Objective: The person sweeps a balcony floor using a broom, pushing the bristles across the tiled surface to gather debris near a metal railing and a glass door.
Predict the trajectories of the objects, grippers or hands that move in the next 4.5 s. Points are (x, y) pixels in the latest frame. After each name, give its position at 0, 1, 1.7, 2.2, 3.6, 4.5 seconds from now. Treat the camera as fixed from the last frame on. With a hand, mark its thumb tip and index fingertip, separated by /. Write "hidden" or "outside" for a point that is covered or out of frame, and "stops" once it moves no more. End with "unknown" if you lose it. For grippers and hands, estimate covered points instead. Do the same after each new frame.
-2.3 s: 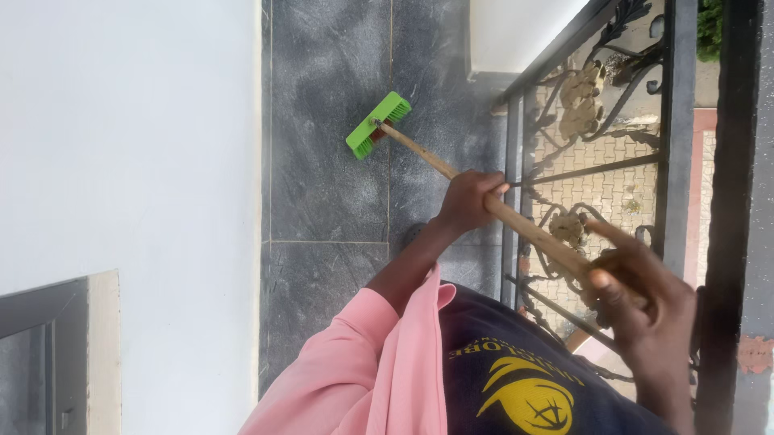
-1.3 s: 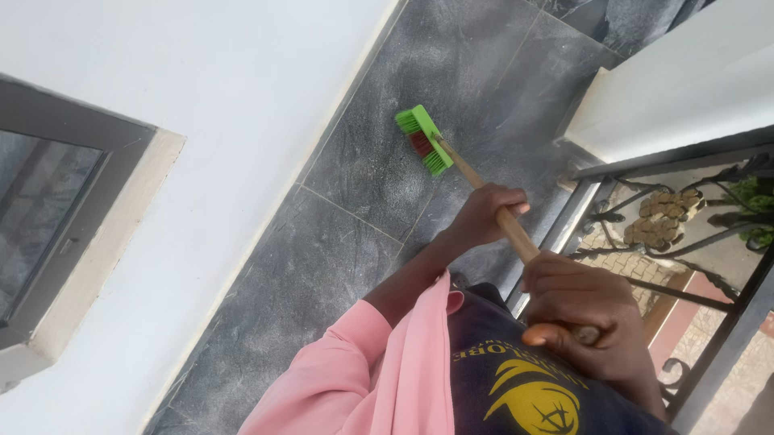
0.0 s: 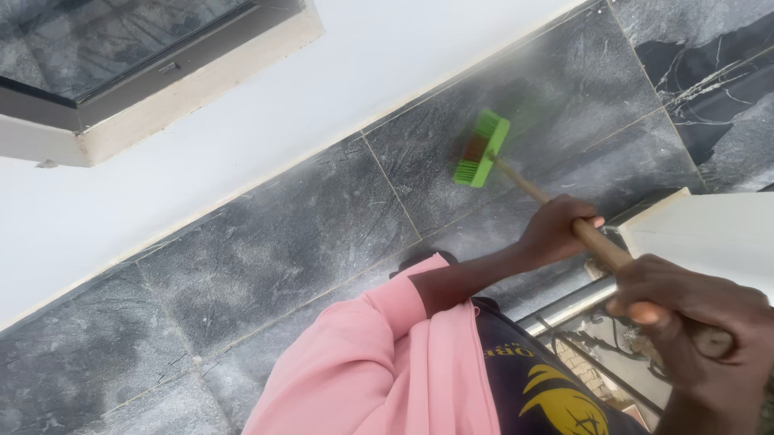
green broom with wooden handle: (530, 188) (353, 205) (301, 199) (388, 119) (448, 108) (594, 32)
left hand: (601, 230)/(583, 233) (418, 236)/(407, 242) (383, 219)/(385, 219) (466, 156)/(461, 159) (508, 177)/(509, 175) (641, 120)/(629, 122)
right hand: (635, 299)/(626, 307) (313, 296)/(322, 290) (368, 169)/(366, 191) (390, 141)/(394, 146) (610, 62)/(593, 94) (768, 16)/(735, 41)

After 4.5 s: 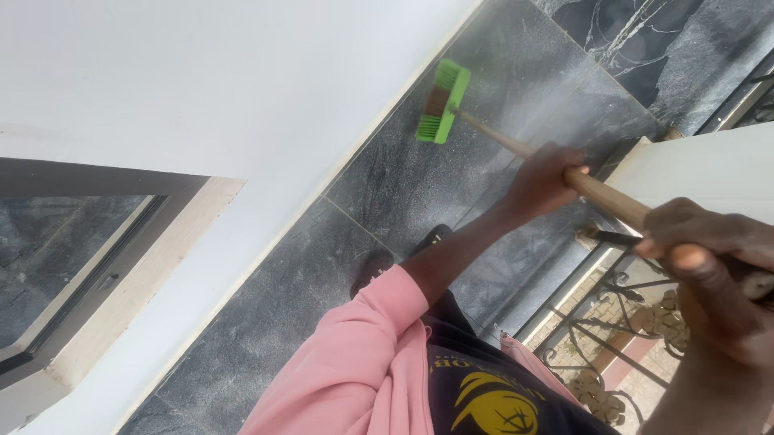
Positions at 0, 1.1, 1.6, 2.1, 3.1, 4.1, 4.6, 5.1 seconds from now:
green broom with wooden handle: (510, 144) (503, 219) (438, 202) (477, 219) (559, 232) (623, 239) (650, 269) (670, 198)
left hand: (585, 177)/(574, 181) (554, 250)/(522, 257) (492, 192)/(478, 205) (515, 267)/(495, 259) (550, 295)/(541, 277) (596, 288)/(591, 275) (615, 349)/(614, 343) (611, 251)/(622, 248)
right hand: (679, 251)/(653, 253) outside/(590, 430) (483, 280)/(485, 294) outside (555, 360)/(561, 328) (624, 339)/(610, 317) (660, 417)/(624, 397) (656, 281)/(652, 270)

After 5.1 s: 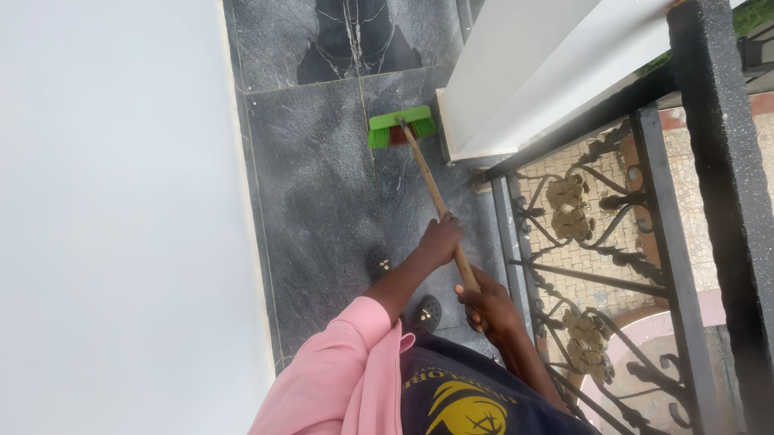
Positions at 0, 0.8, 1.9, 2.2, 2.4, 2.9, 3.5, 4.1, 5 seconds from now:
green broom with wooden handle: (434, 193) (411, 230) (295, 178) (279, 223) (281, 189) (228, 168) (217, 146) (211, 89) outside
left hand: (454, 248)/(458, 238) (466, 281)/(453, 283) (395, 198)/(377, 218) (365, 219)/(351, 240) (348, 197)/(340, 212) (352, 158)/(331, 173) (295, 110)/(288, 125) (300, 63)/(304, 89) outside/(296, 2)
right hand: (457, 291)/(463, 266) (480, 332)/(484, 317) (370, 268)/(325, 283) (284, 337)/(347, 311) (292, 315)/(327, 303) (256, 227)/(291, 224) (189, 48)/(211, 70) outside outside

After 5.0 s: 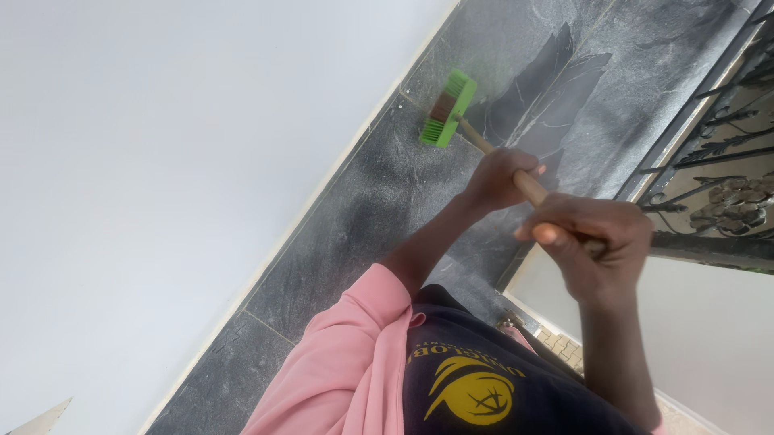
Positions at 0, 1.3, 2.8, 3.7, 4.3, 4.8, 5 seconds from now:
green broom with wooden handle: (481, 143) (441, 73) outside outside (503, 109) (580, 97) (594, 160)
left hand: (543, 171)/(521, 179) (523, 113)/(502, 132) outside/(525, 6) (533, 76)/(524, 61) (525, 196)/(523, 194) (573, 200)/(555, 187) (596, 267)/(576, 254)
right hand: (549, 226)/(536, 231) outside/(594, 40) outside (464, 57)/(476, 80) (595, 90)/(578, 129) (604, 238)/(577, 252) outside/(707, 320)

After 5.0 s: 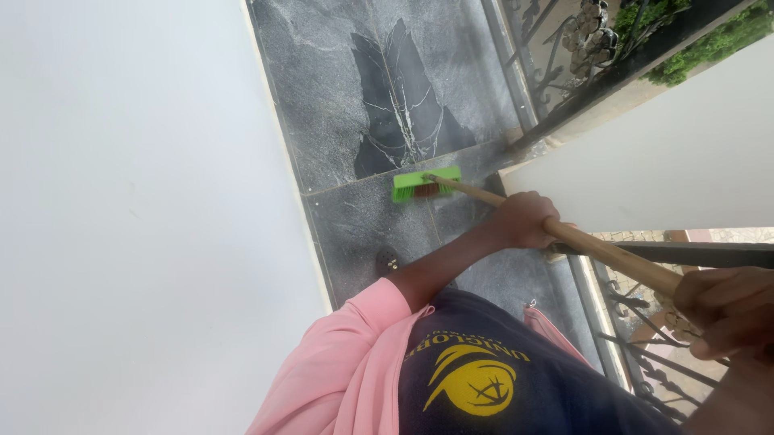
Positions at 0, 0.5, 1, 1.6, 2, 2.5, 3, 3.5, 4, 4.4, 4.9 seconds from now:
green broom with wooden handle: (484, 196) (476, 200) (427, 159) (400, 150) (498, 97) (552, 78) (557, 42) (545, 11) outside outside outside
left hand: (562, 229)/(540, 231) (524, 238)/(522, 237) (498, 193)/(480, 201) (455, 176)/(446, 183) (556, 137)/(552, 140) (581, 124)/(570, 129) (600, 99)/(582, 108) (578, 78)/(570, 83) (584, 2)/(566, 14) outside outside
right hand: (746, 330)/(675, 310) (583, 297)/(574, 308) (633, 274)/(589, 295) (519, 216)/(505, 236) outside/(711, 158) (713, 79)/(692, 78) outside/(765, 87) outside/(688, 17) outside outside outside

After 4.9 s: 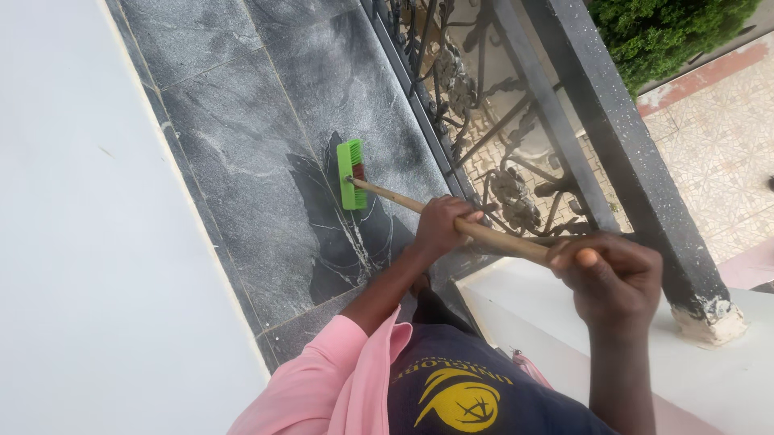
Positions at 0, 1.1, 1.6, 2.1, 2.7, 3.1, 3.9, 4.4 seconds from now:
green broom with wooden handle: (405, 202) (381, 107) (359, 197) (296, 210) (271, 284) (230, 298) (214, 333) (203, 403)
left hand: (481, 212)/(467, 220) (443, 114)/(436, 117) (413, 196)/(411, 202) (370, 185)/(370, 189) (333, 248)/(334, 253) (325, 242)/(326, 247) (271, 289)/(262, 294) (282, 294)/(290, 305)
right hand: (590, 255)/(564, 261) (530, 97)/(510, 128) (437, 265)/(453, 265) (405, 289)/(419, 300) (343, 376)/(381, 357) (296, 425)/(337, 402) outside outside

